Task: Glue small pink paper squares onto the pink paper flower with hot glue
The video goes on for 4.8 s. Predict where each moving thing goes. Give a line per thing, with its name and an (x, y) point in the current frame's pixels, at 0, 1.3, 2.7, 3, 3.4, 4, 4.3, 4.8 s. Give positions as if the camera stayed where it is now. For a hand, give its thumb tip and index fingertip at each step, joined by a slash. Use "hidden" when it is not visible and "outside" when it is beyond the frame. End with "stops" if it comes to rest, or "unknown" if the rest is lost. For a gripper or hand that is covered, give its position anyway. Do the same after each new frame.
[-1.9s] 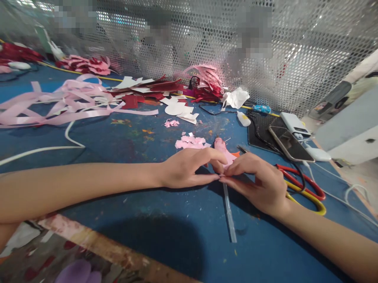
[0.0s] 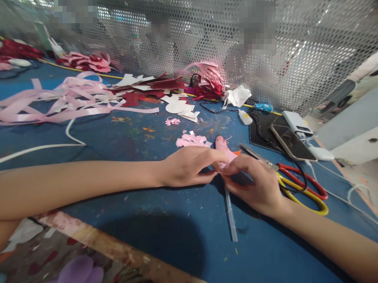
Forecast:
left hand: (216, 172)/(223, 171) (216, 177)/(215, 183) (174, 109)/(168, 117) (173, 105)/(172, 118) (150, 83)/(162, 98) (158, 91)/(156, 93) (160, 93)/(155, 92) (188, 95)/(186, 95)
right hand: (228, 174)/(229, 176) (225, 173)/(227, 175) (219, 165)/(223, 170) (218, 167)/(221, 172) (217, 168)/(220, 172) (216, 168)/(219, 174) stops

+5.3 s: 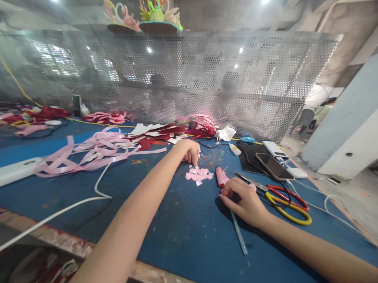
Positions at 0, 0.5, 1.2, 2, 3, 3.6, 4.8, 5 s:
pink hot glue gun: (223, 178) (223, 178) (226, 183) (238, 183) (236, 186) (236, 178) (223, 188) (223, 188)
small pink paper square: hidden hidden (197, 150) (203, 160) (212, 170) (211, 168) (224, 194) (225, 195)
left hand: (200, 160)/(198, 161) (202, 167)/(200, 165) (199, 160)/(198, 161) (205, 158)/(203, 158) (212, 166)/(204, 157) (210, 166)/(203, 157) (225, 196)/(228, 173) (226, 196)/(228, 173)
right hand: (223, 195)/(227, 199) (223, 196)/(227, 198) (235, 192)/(229, 182) (235, 186)/(238, 182) (231, 187)/(236, 190) (235, 182)/(238, 183) (230, 201)/(228, 202) (230, 200)/(227, 199)

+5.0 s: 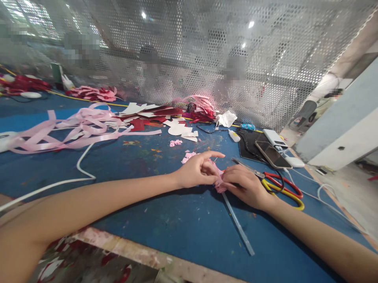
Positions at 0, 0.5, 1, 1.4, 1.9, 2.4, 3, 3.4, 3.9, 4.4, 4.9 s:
left hand: (220, 181)/(225, 159) (219, 182)/(225, 159) (222, 178)/(221, 158) (222, 180)/(221, 158) (220, 177)/(221, 159) (219, 180)/(222, 163) (216, 180)/(222, 166) (217, 180)/(224, 171) (219, 180)/(224, 168) (222, 184)/(227, 183) (225, 214)/(226, 219)
right hand: (225, 186)/(222, 185) (225, 187)/(222, 188) (224, 186)/(222, 188) (225, 185)/(223, 187) (227, 180)/(227, 184) (226, 180)/(228, 182) (224, 180)/(230, 184) (223, 180)/(231, 183) (224, 182)/(230, 193) (228, 172)/(229, 171) (205, 154)/(206, 154)

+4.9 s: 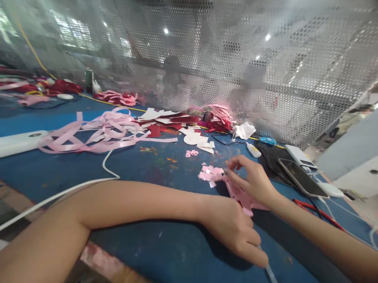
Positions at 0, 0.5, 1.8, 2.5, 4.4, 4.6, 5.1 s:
left hand: (254, 250)/(254, 255) (251, 250)/(251, 267) (252, 251)/(255, 258) (251, 249)/(255, 257) (249, 240)/(250, 257) (248, 242)/(247, 252) (248, 251)/(242, 244)
right hand: (229, 170)/(230, 169) (197, 149)/(196, 149) (192, 149)/(191, 145) (192, 147)/(191, 139) (199, 146)/(197, 146) (205, 148)/(202, 148) (253, 197)/(249, 184)

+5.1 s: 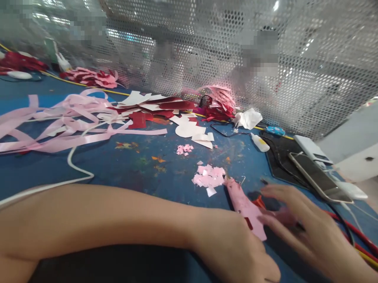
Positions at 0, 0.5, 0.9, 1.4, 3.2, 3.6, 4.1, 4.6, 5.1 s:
pink hot glue gun: (246, 209) (246, 209) (246, 209) (246, 209) hidden hidden hidden (341, 264) (330, 252)
small pink paper square: hidden hidden hidden hidden (233, 175) (267, 187) (270, 193) (271, 186) (273, 185)
left hand: outside/(250, 278) (221, 253)/(213, 239) (206, 205)/(218, 194) (216, 262)/(228, 254) (237, 175)/(233, 179) (273, 192)/(268, 192) (278, 195)/(272, 193) (276, 187)/(274, 186) (276, 185)/(274, 185)
right hand: (266, 214)/(260, 195) (270, 225)/(259, 197) (269, 224)/(254, 199) (272, 227)/(257, 201) unknown

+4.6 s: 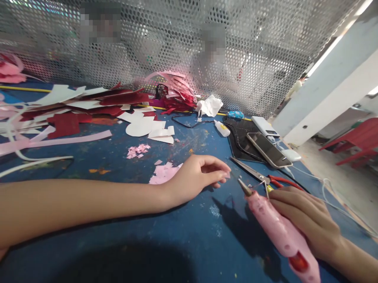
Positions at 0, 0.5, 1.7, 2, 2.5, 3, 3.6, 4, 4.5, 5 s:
pink hot glue gun: (281, 232) (273, 224) (262, 212) (260, 201) (246, 206) stops
small pink paper square: (227, 175) (227, 173) (232, 180) (238, 193) (242, 206) (240, 204) (239, 198) stops
left hand: (230, 175)/(230, 174) (230, 174)/(229, 173) (231, 178)/(232, 177) (237, 193)/(237, 193) (240, 206)/(240, 204) (241, 204)/(241, 202) (245, 201)/(242, 199) stops
right hand: (284, 215)/(262, 205) (279, 210)/(262, 207) (268, 202)/(261, 205) (262, 206)/(258, 188) (269, 207)/(263, 204) (254, 212)/(246, 214) (249, 203)/(247, 207) (250, 202)/(250, 204) stops

